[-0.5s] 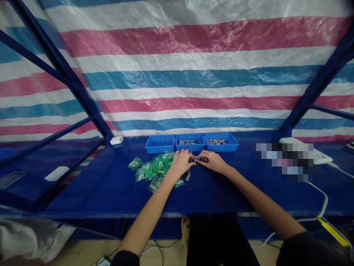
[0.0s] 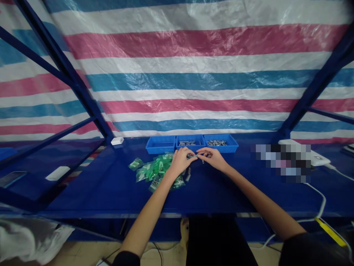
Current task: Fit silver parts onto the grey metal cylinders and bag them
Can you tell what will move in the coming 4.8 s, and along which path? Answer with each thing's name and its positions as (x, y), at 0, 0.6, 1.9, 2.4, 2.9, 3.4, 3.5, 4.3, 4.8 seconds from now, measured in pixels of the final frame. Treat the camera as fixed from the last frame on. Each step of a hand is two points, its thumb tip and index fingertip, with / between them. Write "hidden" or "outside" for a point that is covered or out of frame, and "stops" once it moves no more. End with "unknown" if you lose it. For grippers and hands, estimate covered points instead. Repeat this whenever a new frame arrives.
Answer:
grey metal cylinder: (197, 154) (199, 152) (199, 153) (199, 150) (199, 150) (203, 150) (203, 151) hidden hidden
left hand: (197, 158)/(195, 156) (198, 153)/(196, 155) (199, 155)/(195, 159) (198, 153)/(198, 159) (199, 153)/(198, 155) (189, 146)/(190, 147) (187, 145)/(187, 146) stops
right hand: (199, 156)/(197, 153) (200, 152)/(197, 153) (200, 158)/(197, 151) (200, 153)/(199, 146) (202, 151)/(200, 146) (203, 147)/(203, 150) (203, 148)/(204, 150) (189, 177)/(187, 175) (189, 178)/(183, 172)

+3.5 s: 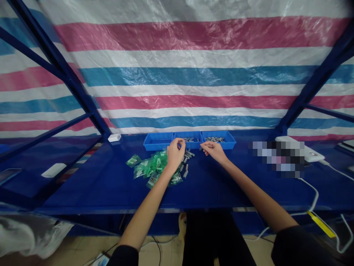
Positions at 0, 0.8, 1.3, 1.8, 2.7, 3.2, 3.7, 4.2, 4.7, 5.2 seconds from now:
grey metal cylinder: hidden hidden hidden hidden (189, 159) (196, 147) hidden hidden hidden hidden
grey metal cylinder: hidden hidden hidden hidden hidden hidden hidden (196, 155) (197, 147) (195, 147)
left hand: (184, 141)/(185, 142) (182, 141)/(184, 142) (183, 142)/(185, 141) (184, 143)/(186, 142) (186, 144)/(188, 145) (195, 146)/(197, 156) (190, 145)/(191, 148) (195, 150)/(196, 151) (197, 148)/(196, 148) (196, 147)/(194, 149)
right hand: (200, 144)/(202, 147) (186, 174)/(184, 172) (186, 174)/(181, 169) (186, 171)/(182, 171) (191, 160)/(189, 159) (197, 149)/(196, 147) (199, 143)/(198, 135) (196, 157)/(195, 156) (198, 147)/(197, 146) (197, 149)/(196, 148)

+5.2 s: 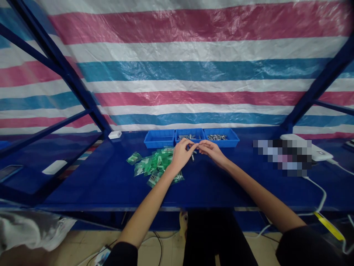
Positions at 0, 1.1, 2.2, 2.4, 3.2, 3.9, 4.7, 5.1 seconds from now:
grey metal cylinder: hidden hidden hidden hidden (194, 152) (198, 148) (196, 145) (200, 144)
left hand: (198, 144)/(196, 146) (193, 151)/(193, 151) (196, 147)/(196, 145) (192, 145)/(192, 143) (189, 147)/(189, 145) (193, 148)/(194, 146) (195, 144)/(194, 143) (197, 151)/(196, 148)
right hand: (199, 146)/(198, 145) (199, 147)/(197, 143) (199, 146)/(197, 146) (202, 143)/(201, 143) (196, 156)/(194, 152) (198, 148)/(198, 147) (197, 149)/(194, 144) (201, 142)/(199, 143)

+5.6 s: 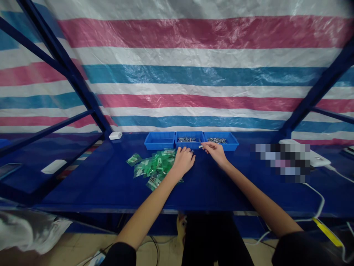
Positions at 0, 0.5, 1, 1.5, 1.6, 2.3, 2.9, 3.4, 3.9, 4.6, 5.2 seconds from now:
grey metal cylinder: (201, 146) (202, 146) (203, 147) (196, 148) (195, 148) (202, 148) (194, 153) (197, 152) (201, 148) hidden hidden
left hand: (195, 155)/(193, 157) (198, 158)/(197, 159) (198, 162)/(200, 161) (195, 149)/(194, 145) (195, 147)/(193, 143) (195, 161)/(194, 159) (195, 154)/(194, 152) (198, 149)/(196, 149) (193, 161)/(191, 156) (185, 154)/(186, 152) (181, 150)/(178, 151)
right hand: (202, 144)/(201, 145) (203, 144)/(203, 145) (204, 143)/(202, 143) (200, 147)/(195, 147) (197, 151)/(194, 149) (202, 144)/(201, 145) (197, 154)/(194, 152) (196, 156)/(191, 158) (202, 145)/(200, 147) (191, 169)/(186, 155) (196, 158)/(194, 157)

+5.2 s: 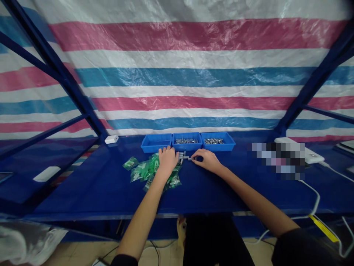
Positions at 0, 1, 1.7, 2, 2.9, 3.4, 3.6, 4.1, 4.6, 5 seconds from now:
grey metal cylinder: hidden hidden hidden hidden (194, 151) (195, 150) (195, 151) (195, 150) (201, 150) (184, 138)
left hand: (178, 152)/(175, 153) (182, 157)/(182, 154) (184, 164)/(179, 161) (190, 164)/(187, 155) (193, 152)/(191, 157) (194, 150)/(196, 159) (196, 151)/(198, 159) (195, 155)/(190, 157) (192, 167)/(189, 166) (193, 159)/(191, 157)
right hand: (193, 160)/(191, 159) (193, 162)/(190, 154) (193, 164)/(189, 157) (195, 159)/(195, 152) (196, 157)/(194, 150) (197, 154)/(195, 143) (197, 151)/(196, 143) (196, 152)/(193, 148) (200, 146)/(200, 147) (195, 153)/(193, 152)

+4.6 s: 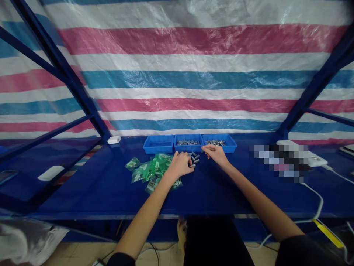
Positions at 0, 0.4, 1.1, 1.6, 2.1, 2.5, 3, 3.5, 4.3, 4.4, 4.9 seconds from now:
grey metal cylinder: (202, 151) (186, 139) stops
grey metal cylinder: hidden (195, 155) (196, 153) (200, 149) (200, 152) (195, 139) hidden hidden hidden hidden hidden
grey metal cylinder: hidden hidden hidden hidden hidden hidden (194, 153) (194, 153) (199, 146) (193, 138) hidden
left hand: (194, 168)/(190, 167) (194, 160)/(193, 158) (196, 153)/(197, 151) (199, 163)/(196, 156) (197, 163)/(195, 162) (200, 168)/(197, 166) (195, 152)/(194, 152) (194, 149)/(192, 150) (191, 164)/(189, 164) (192, 163)/(189, 163) (195, 152)/(193, 153)
right hand: (202, 148)/(201, 149) (197, 154)/(195, 153) (196, 158)/(192, 151) (201, 146)/(198, 148) (200, 148)/(199, 151) (200, 147)/(199, 138) (196, 154)/(192, 154) (195, 156)/(192, 155) (201, 147)/(198, 143) (201, 147)/(199, 137) (197, 151)/(190, 154)

